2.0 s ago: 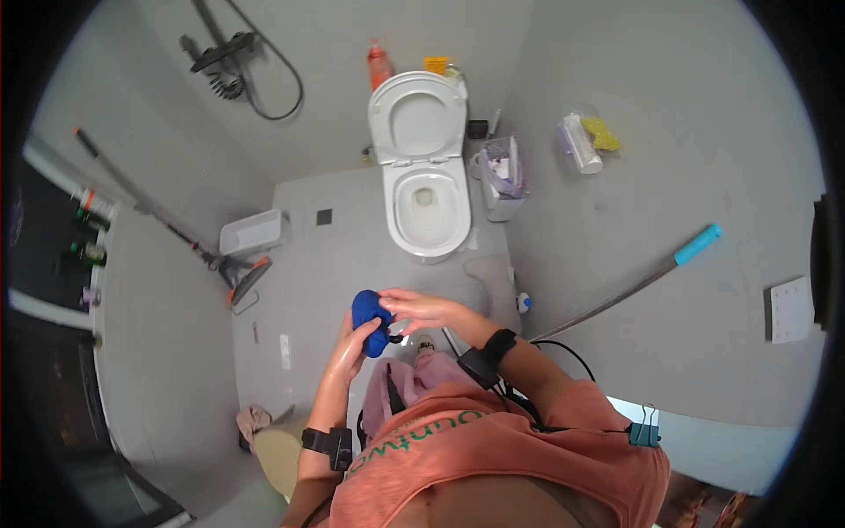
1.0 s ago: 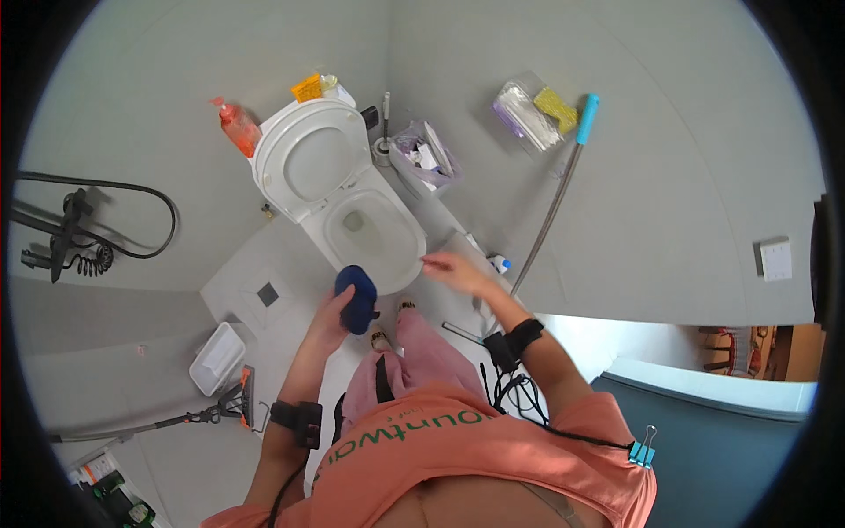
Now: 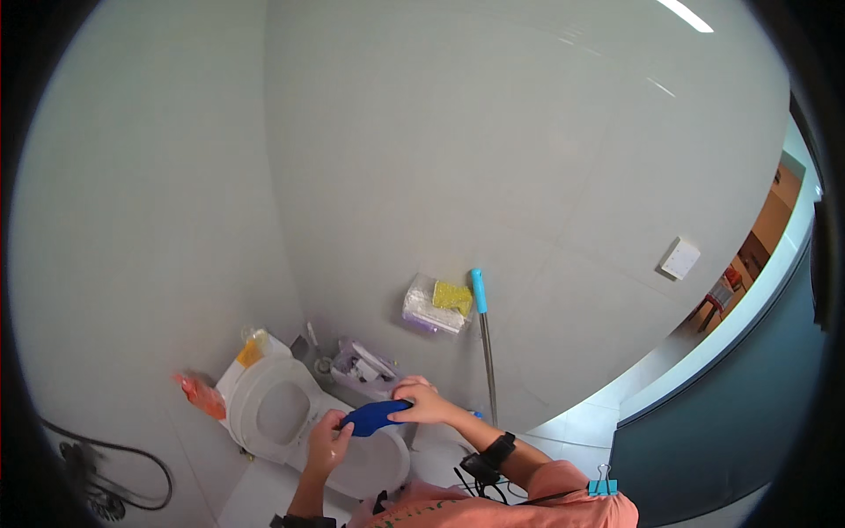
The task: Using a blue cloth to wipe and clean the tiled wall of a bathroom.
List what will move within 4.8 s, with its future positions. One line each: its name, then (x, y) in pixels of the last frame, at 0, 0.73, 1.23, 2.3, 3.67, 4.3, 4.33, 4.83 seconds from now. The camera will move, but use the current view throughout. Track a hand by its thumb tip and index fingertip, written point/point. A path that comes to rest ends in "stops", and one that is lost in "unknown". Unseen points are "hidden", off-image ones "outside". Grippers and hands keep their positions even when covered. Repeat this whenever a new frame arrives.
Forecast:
blue and gray cleaning cloth: (374, 417) (377, 387) (435, 340) (423, 360) (455, 377) (442, 380) (443, 379) (504, 338)
left hand: (350, 424)/(343, 417) (378, 380)/(387, 361) (396, 321)/(402, 313) (385, 293)/(386, 291) (355, 326)/(355, 319) (434, 375)/(428, 366) (430, 370)/(424, 365) (481, 332)/(483, 317)
right hand: (392, 413)/(398, 403) (413, 375)/(413, 363) (450, 350)/(446, 341) (417, 332)/(416, 327) (447, 335)/(439, 305) (428, 345)/(428, 330) (431, 352)/(432, 338) (531, 329)/(527, 312)

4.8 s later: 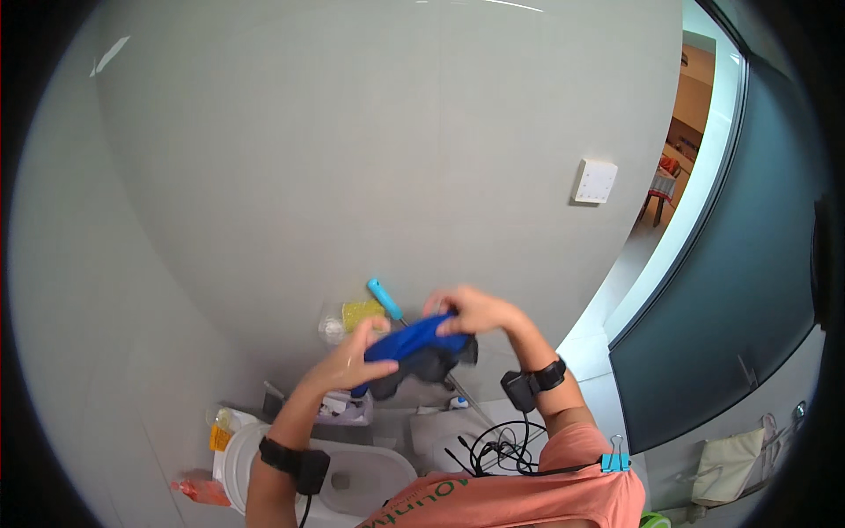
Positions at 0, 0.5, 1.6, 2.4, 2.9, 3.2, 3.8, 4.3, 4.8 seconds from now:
blue and gray cleaning cloth: (417, 348) (454, 197) (471, 245) (501, 171) (495, 186) (497, 185) (546, 64) (448, 53) (620, 93)
left hand: (389, 352)/(386, 335) (402, 241)/(409, 216) (294, 336)/(291, 312) (276, 396)/(266, 379) (272, 399)/(262, 385) (272, 398)/(263, 385) (277, 400)/(269, 391) (267, 374)/(259, 364) (262, 406)/(255, 399)
right hand: (443, 327)/(433, 311) (430, 207)/(430, 175) (454, 251)/(461, 221) (482, 186)/(493, 139) (483, 194)/(494, 148) (481, 196)/(494, 149) (536, 56)/(568, 24) (409, 60)/(432, 7) (615, 73)/(634, 53)

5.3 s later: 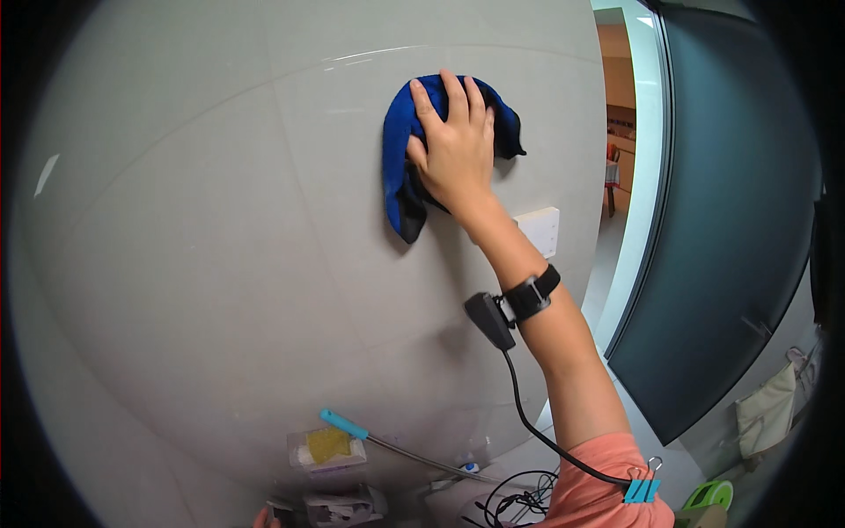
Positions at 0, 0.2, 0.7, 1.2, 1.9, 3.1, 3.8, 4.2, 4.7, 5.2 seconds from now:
blue and gray cleaning cloth: (440, 139) (432, 130) (409, 135) (573, 148) (529, 89) (576, 237) (453, 221) (519, 232) (545, 235) (540, 235)
left hand: (274, 515)/(267, 506) (267, 522)/(258, 514) (271, 513)/(264, 507) (272, 513)/(265, 508) (317, 461)/(312, 451) outside (375, 505)/(364, 496) (384, 512)/(373, 502) outside outside/(346, 527)
right hand: (411, 132)/(414, 85) (409, 122)/(414, 78) (371, 159)/(380, 90) (564, 137)/(589, 106) (510, 79)/(535, 44) (577, 232)/(592, 196) (426, 228)/(426, 180) (519, 228)/(507, 214) (552, 210)/(544, 198) (533, 221)/(525, 207)

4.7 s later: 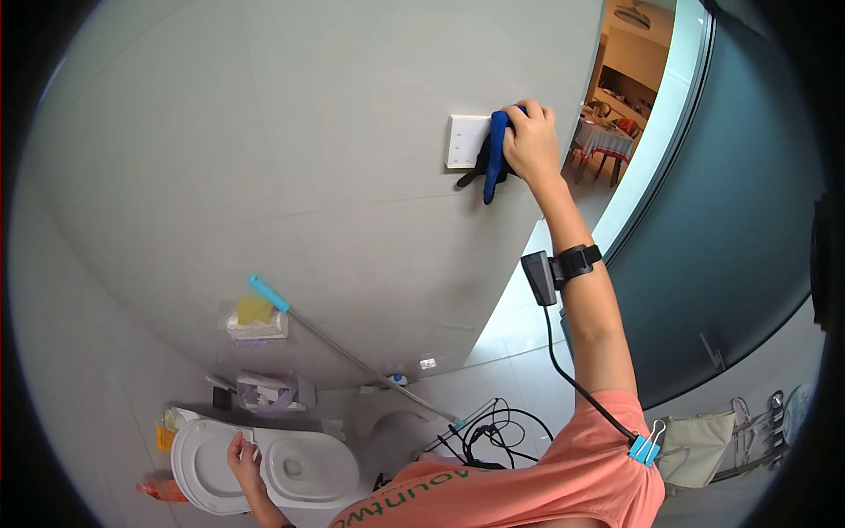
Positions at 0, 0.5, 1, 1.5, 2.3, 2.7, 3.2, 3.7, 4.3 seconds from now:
blue and gray cleaning cloth: (495, 149) (486, 144) (475, 150) (480, 158) (513, 205) (492, 165) (484, 197) (459, 194) (458, 194)
left hand: (247, 443)/(239, 433) (264, 415)/(256, 403) (267, 416)/(261, 407) (266, 424)/(260, 416) (252, 441)/(245, 433) (253, 431)/(247, 422) (249, 438)/(245, 429) (255, 428)/(248, 419) (257, 431)/(249, 420)
right hand: (509, 127)/(503, 113) (481, 130)/(476, 113) (484, 128)/(476, 111) (486, 130)/(479, 112) (522, 165)/(517, 153) (519, 149)/(516, 122) (495, 186)/(504, 164) (450, 192)/(444, 169) (449, 192)/(446, 166)

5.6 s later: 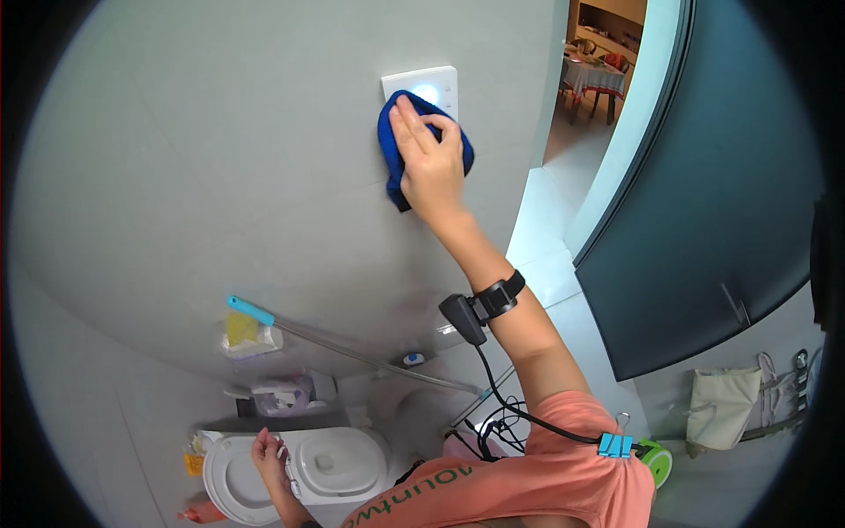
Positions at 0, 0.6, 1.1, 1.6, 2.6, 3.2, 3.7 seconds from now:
blue and gray cleaning cloth: (417, 143) (456, 122) (445, 187) (405, 220) (429, 209) (425, 231) (405, 233)
left hand: (272, 439)/(264, 429) (269, 448)/(262, 439) (269, 449)/(263, 442) (268, 451)/(260, 442) (268, 454)/(262, 447) (280, 461)/(269, 451) (278, 463)/(265, 454)
right hand: (410, 141)/(397, 106) (450, 128)/(442, 86) (447, 197)/(440, 159) (419, 194)/(411, 137) (444, 181)/(458, 121) (422, 194)/(446, 137) (406, 191)/(413, 133)

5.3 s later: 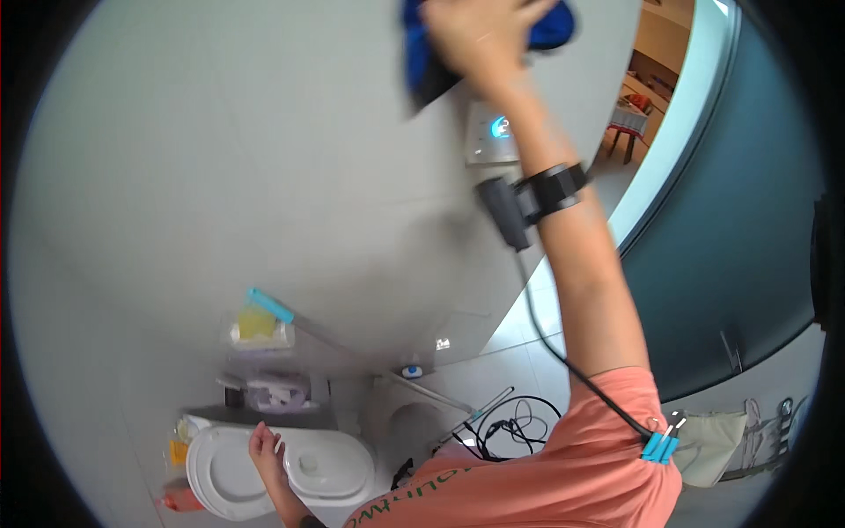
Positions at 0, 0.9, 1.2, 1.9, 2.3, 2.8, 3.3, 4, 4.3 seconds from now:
blue and gray cleaning cloth: (462, 36) (543, 197) (369, 240) (445, 244) (440, 244) (465, 235) (541, 137) (530, 98) outside
left hand: (267, 431)/(262, 423) (271, 430)/(268, 423) (283, 378)/(274, 362) (277, 211)/(204, 155) (274, 212)/(208, 154) (264, 214)/(198, 160) (258, 231)/(190, 182) (256, 250)/(182, 201) (251, 255)/(180, 208)
right hand: (412, 13)/outside (528, 193)/(564, 164) (346, 258)/(336, 229) (443, 245)/(432, 222) (445, 246)/(443, 219) (437, 242)/(455, 211) (535, 138)/(569, 103) (515, 88)/(557, 42) unknown

